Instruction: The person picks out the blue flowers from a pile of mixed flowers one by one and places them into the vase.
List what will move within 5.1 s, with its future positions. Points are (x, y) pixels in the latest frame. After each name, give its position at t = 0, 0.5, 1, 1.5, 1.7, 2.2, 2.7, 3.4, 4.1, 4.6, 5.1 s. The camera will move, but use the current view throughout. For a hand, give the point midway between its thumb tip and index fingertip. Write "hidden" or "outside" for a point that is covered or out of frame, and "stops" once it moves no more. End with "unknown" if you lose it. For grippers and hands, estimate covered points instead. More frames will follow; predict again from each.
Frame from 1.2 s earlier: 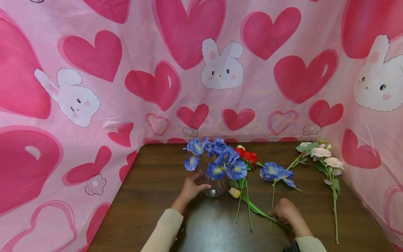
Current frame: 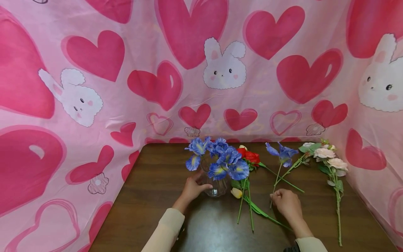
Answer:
blue iris flower: (282, 160) (280, 149) (273, 140) (264, 132) (260, 130) (245, 128) (213, 134) (202, 145) (186, 138) (178, 138) (191, 150)
left hand: (208, 179) (208, 179) (209, 178) (207, 177) (199, 176) (175, 155) (192, 153) (207, 157) (194, 150) (186, 143) (191, 150)
right hand: (274, 200) (270, 188) (265, 181) (258, 176) (255, 175) (244, 176) (223, 184) (217, 191) (220, 195) (225, 197) (220, 181)

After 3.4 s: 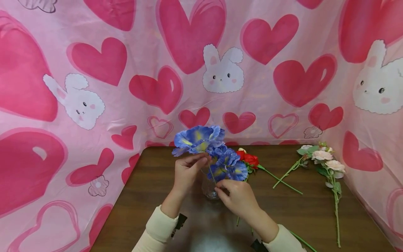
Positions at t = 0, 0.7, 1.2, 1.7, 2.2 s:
blue iris flower: (201, 146) (186, 140) (178, 140) (190, 152) (198, 160)
left hand: (206, 157) (193, 151) (186, 144) (191, 151) (199, 167)
right hand: (216, 192) (219, 195) (224, 199) (219, 183) (216, 178)

